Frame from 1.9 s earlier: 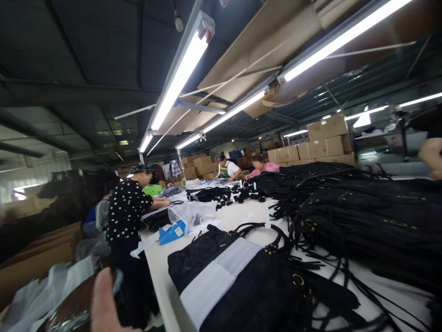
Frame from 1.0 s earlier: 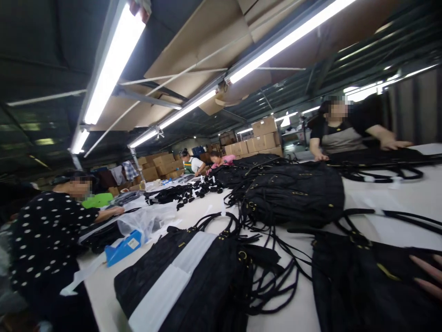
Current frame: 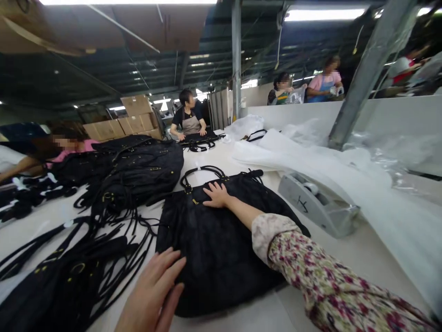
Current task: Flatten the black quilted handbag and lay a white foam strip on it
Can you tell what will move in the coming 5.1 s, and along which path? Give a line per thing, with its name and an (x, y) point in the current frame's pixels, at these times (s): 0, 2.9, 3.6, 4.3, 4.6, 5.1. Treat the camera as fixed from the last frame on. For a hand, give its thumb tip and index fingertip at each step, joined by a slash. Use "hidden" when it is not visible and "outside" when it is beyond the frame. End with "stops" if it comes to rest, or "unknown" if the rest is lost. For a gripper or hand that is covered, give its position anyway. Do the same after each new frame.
black quilted handbag: (221, 244) (217, 230) (209, 220) (207, 222) (206, 221) (207, 218)
left hand: (174, 297)/(183, 271) (217, 258)/(221, 265) (208, 222)/(209, 227) (219, 229)/(222, 225) (219, 229)/(224, 226) (218, 229)/(221, 225)
right hand: (203, 204)/(204, 190) (284, 255)/(268, 217) (236, 239)/(239, 216) (263, 237)/(251, 208) (262, 227)/(269, 214) (250, 225)/(254, 215)

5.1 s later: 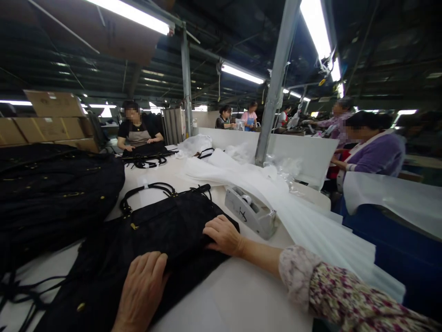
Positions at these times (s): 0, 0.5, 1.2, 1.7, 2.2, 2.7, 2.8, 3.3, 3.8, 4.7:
black quilted handbag: (148, 254) (156, 259) (160, 260) (154, 264) (156, 262) (160, 257) (162, 257) (157, 245) (155, 243) (144, 250)
left hand: (161, 265)/(166, 259) (162, 269)/(163, 264) (69, 329)/(85, 327) outside unknown
right hand: (199, 248)/(204, 234) (176, 270)/(182, 262) (179, 260)/(173, 262) (189, 279)/(177, 280) (193, 283)/(181, 283) (191, 286)/(182, 285) (189, 287)/(181, 285) (233, 241)/(209, 215) (229, 229)/(234, 234) (186, 241)/(182, 211)

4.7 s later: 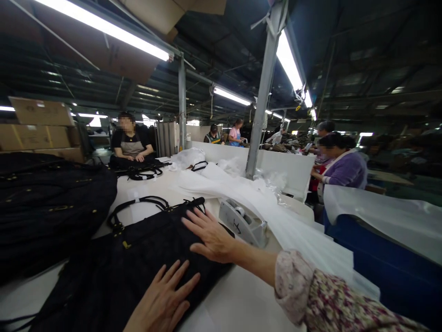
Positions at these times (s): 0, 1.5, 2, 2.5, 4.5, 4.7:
black quilted handbag: (142, 266) (151, 284) (158, 267) (158, 256) hidden (152, 260)
white foam strip: (200, 321) (200, 321) hidden hidden (140, 196) (148, 234)
left hand: (184, 303)/(200, 279) outside (147, 276)/(149, 251) (154, 283)/(159, 269) unknown
right hand: (186, 255)/(182, 224) (166, 303)/(160, 269) (166, 304)/(160, 270) (166, 308)/(158, 270) (147, 216)/(149, 213) (163, 249)/(160, 247)

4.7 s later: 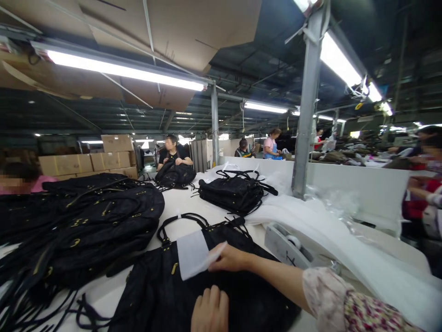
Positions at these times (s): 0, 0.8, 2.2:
black quilted handbag: (200, 281) (196, 313) (205, 304)
white foam strip: (196, 254) (210, 287) (213, 290)
left hand: (215, 300)/(222, 295) outside outside
right hand: (210, 272)/(207, 269) outside outside

